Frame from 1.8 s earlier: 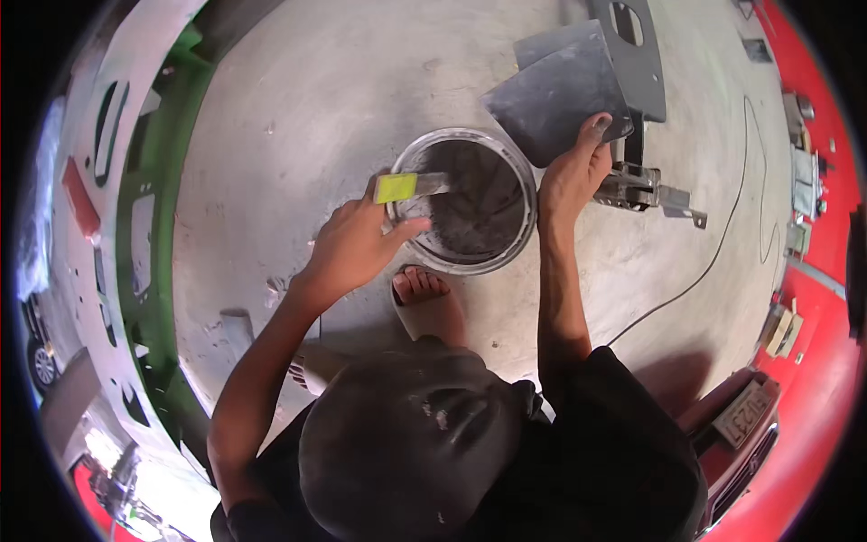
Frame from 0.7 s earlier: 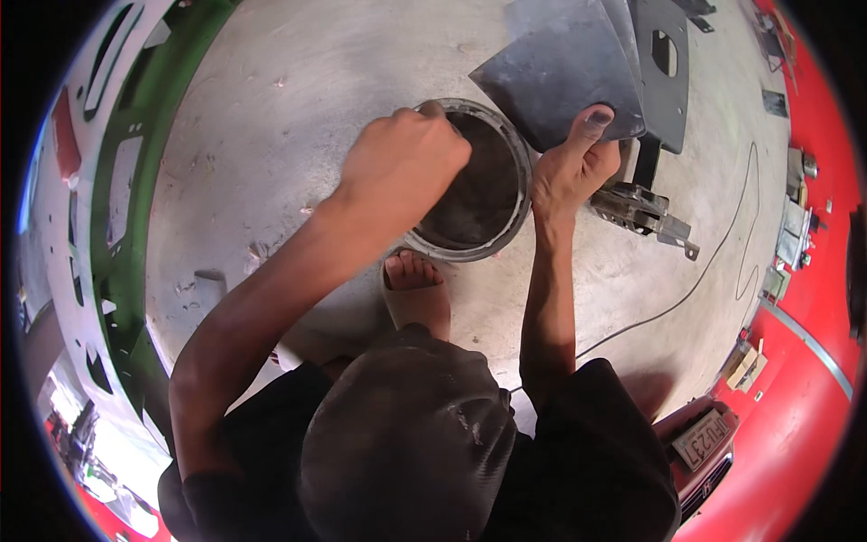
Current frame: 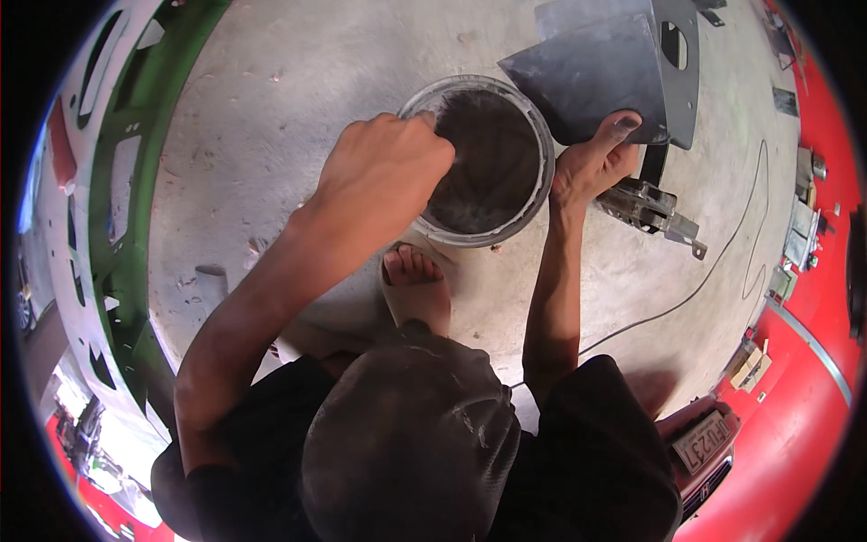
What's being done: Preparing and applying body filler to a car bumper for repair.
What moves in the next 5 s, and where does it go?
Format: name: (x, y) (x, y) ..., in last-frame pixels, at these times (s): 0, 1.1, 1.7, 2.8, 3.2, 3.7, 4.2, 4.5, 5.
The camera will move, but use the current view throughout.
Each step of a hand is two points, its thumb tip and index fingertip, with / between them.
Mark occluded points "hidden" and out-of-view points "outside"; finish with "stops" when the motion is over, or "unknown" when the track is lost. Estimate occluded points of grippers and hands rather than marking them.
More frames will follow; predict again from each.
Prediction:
blue body filler can: (480, 161) (461, 175) (468, 208) (485, 206) (463, 197) (502, 119) stops
yellow-handled putty knife: hidden hidden hidden hidden hidden (391, 204) (292, 210) (187, 170) (268, 182)
dark metal mixing plate: (585, 79) (552, 72) (572, 128) (590, 105) (560, 89) (569, 49) (614, 52) (651, 49) (444, 122)
silver metal spreader: (583, 14) (513, 20) (559, 48) (550, 34) (547, 30) (557, 7) (608, 18) outside (313, 55)
left hand: (411, 163)/(415, 164) (426, 190)/(432, 172) (444, 214)/(436, 202) (487, 237)/(479, 245) (478, 225)/(481, 242) (350, 248)/(338, 282) (195, 324)/(219, 280) (92, 342)/(124, 274) (183, 280)/(206, 246)
right hand: (637, 117)/(592, 133) (605, 113)/(561, 123) (611, 168)/(579, 187) (645, 140)/(609, 171) (609, 102)/(579, 132) (606, 56)/(577, 84) (643, 62)/(616, 69) (706, 86)/(661, 85) (560, 91)/(498, 170)

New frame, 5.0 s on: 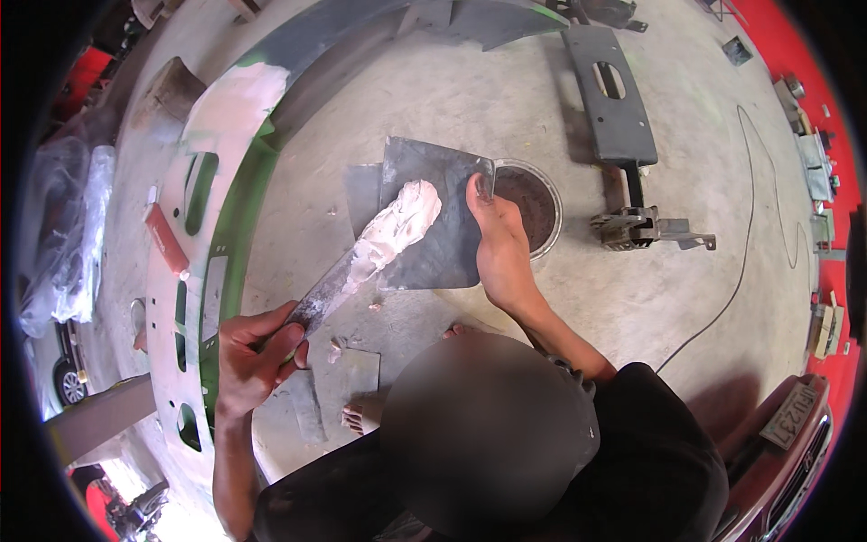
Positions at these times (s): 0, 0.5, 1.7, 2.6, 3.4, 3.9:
yellow-handled putty knife: (349, 272) (327, 305) (296, 310) (415, 215) hidden hidden
dark metal mixing plate: (436, 217) (409, 246) (401, 263) (633, 186) (528, 194) (465, 208)
silver metal spreader: (363, 196) (340, 243) (345, 293) (598, 144) (484, 169) (411, 186)
red hardener tube: (165, 238) (165, 238) (165, 238) (165, 238) (166, 233) (267, 308)
left hand: (297, 329)/(312, 311) (290, 360)/(293, 328) (235, 356)/(231, 340) (377, 243)/(374, 235) (179, 230)/(161, 242) (285, 331)/(281, 304)
right hand: (483, 178)/(478, 236) (440, 203)/(420, 242) (431, 216)/(454, 266) (675, 189)/(652, 174) (579, 173)/(560, 164) (508, 180)/(485, 175)

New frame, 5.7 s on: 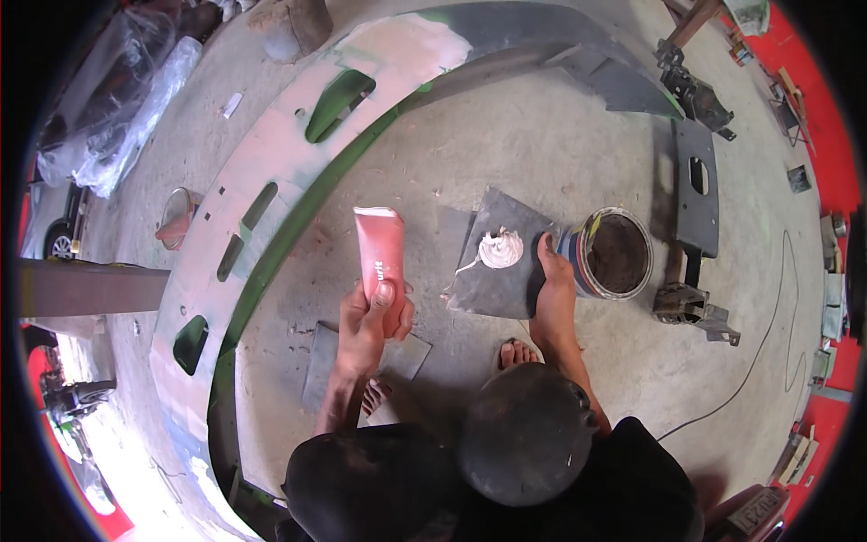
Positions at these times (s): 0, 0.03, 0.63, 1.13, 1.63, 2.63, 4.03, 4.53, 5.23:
dark metal mixing plate: (503, 256) (502, 256) (502, 253) (516, 250) (497, 253) (482, 265) (482, 269) (499, 262) (515, 249)
silver metal spreader: (455, 236) (454, 236) (453, 231) (468, 234) (449, 243) (426, 253) (425, 258) (450, 234) (437, 246)
red hardener tube: (382, 264) (384, 264) (376, 270) (383, 280) (369, 289) (386, 281) (402, 296) (390, 299) (373, 303)
left hand: (383, 284)/(402, 288) (383, 284)/(402, 289) (390, 284)/(404, 283) (410, 290)/(419, 294) (393, 286)/(400, 286) (395, 275)/(401, 277) (371, 258)/(408, 272) (391, 259)/(429, 275) (400, 269)/(424, 290)
right hand: (540, 239)/(526, 245) (539, 240)/(526, 245) (535, 237)/(526, 239) (554, 232)/(534, 237) (535, 232)/(522, 237) (521, 234)/(509, 279) (521, 236)/(514, 287) (537, 237)/(530, 240) (546, 222)/(531, 231)

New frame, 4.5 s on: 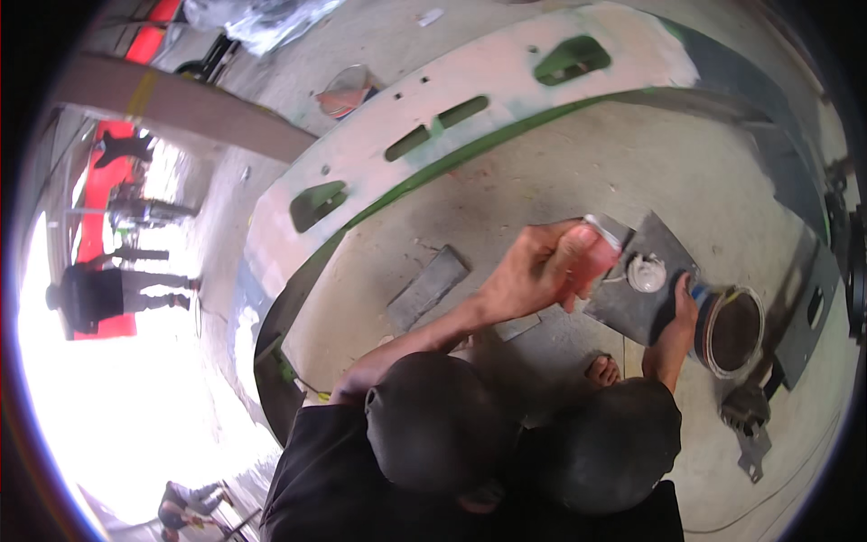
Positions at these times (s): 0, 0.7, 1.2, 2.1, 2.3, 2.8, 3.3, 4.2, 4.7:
dark metal mixing plate: (642, 279) (658, 276) (623, 274) (614, 281) (620, 283) (617, 282) (609, 285) stops
silver metal spreader: (614, 230) (600, 235) (589, 239) (588, 215) (598, 217) (599, 213) (589, 212) hidden hidden
red hardener tube: (588, 260) (594, 249) (556, 254) (558, 244) (560, 243) (571, 237) (572, 241) (576, 242) (576, 253)
left hand: (586, 225)/(601, 258) (586, 238)/(588, 269) (568, 269)/(571, 268) (578, 256)/(587, 255) (581, 254)/(590, 255) (591, 244)/(595, 241) (592, 248)/(593, 246) (596, 251)/(595, 247) (595, 257)/(596, 250)
right hand: (686, 276)/(674, 275) (697, 267)/(677, 267) (667, 268)/(656, 269) (661, 266)/(613, 286) (669, 266)/(617, 283) (666, 265)/(614, 287) (655, 270)/(619, 312) (655, 276)/(627, 318) (640, 281)/(621, 315)

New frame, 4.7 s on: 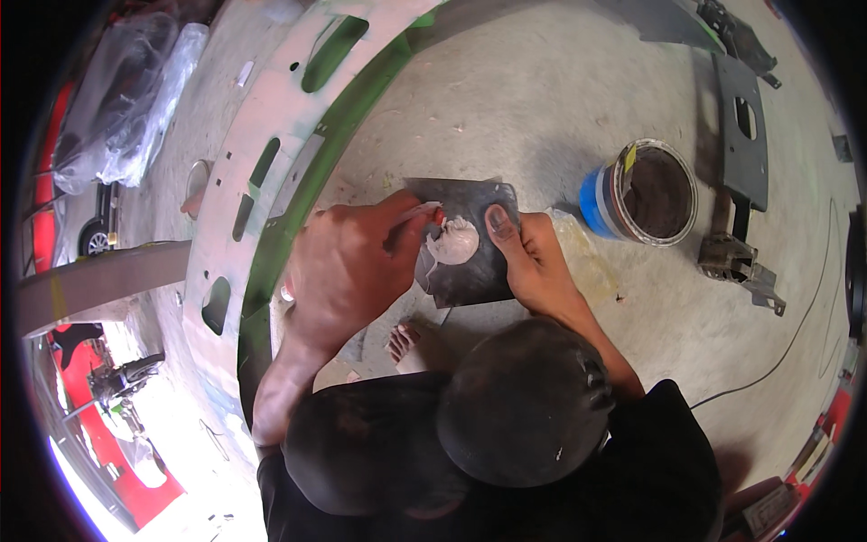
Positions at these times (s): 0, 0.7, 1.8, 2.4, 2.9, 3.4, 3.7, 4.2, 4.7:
dark metal mixing plate: (465, 241) (521, 211) (793, 255) (750, 230) (580, 129) (409, 116) (333, 82) (149, 146) hidden
silver metal spreader: hidden (462, 202) (792, 194) (736, 172) (506, 117) (337, 300) (303, 357) (266, 429) (246, 475)
red hardener tube: (413, 224) (306, 302) (658, 193) (654, 194) hidden hidden hidden hidden hidden
left hand: (421, 220)/(421, 212) (288, 280)/(308, 276) (671, 160)/(661, 166) (642, 137)/(625, 129) (426, 138)/(455, 148) (299, 272)/(317, 272) (347, 345)/(365, 324) (292, 478)/(311, 419) (243, 477)/(244, 473)
right hand: (489, 212)/(504, 252) (553, 192)/(551, 199) (823, 288)/(814, 255) (795, 256)/(774, 226) (634, 95)/(600, 103) (390, 57)/(395, 82) (278, 39)/(324, 45) (112, 152)/(124, 164) (134, 180)/(140, 189)

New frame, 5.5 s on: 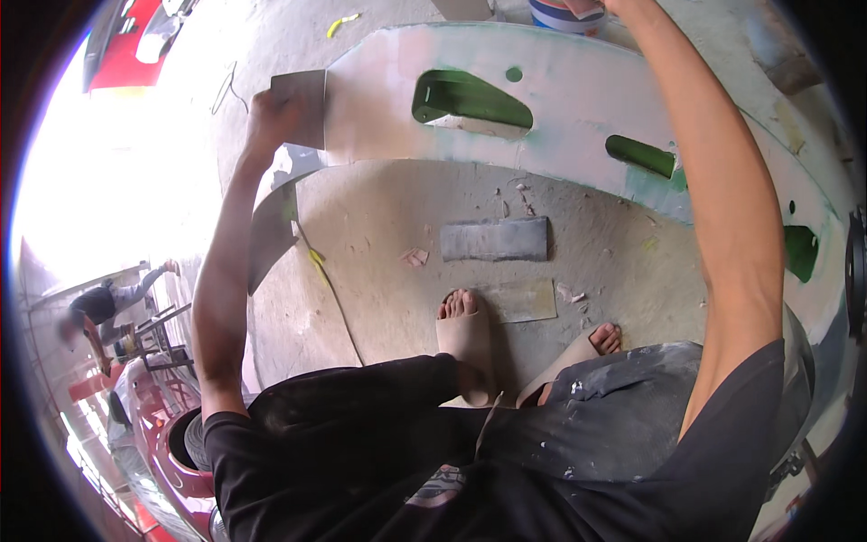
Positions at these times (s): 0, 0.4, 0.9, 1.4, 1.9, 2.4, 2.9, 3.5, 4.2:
silver metal spreader: (298, 110) (296, 109) (308, 87) (311, 86) (315, 87) (316, 85) (318, 91) (317, 99) (296, 83)
left hand: (300, 96)/(302, 104) (300, 95)/(298, 99) (307, 79)/(310, 72) (308, 77)/(316, 71) (321, 75)/(319, 73) (319, 72)/(318, 75) (294, 84)/(286, 63) (319, 87)/(302, 62) (298, 81)/(298, 75)

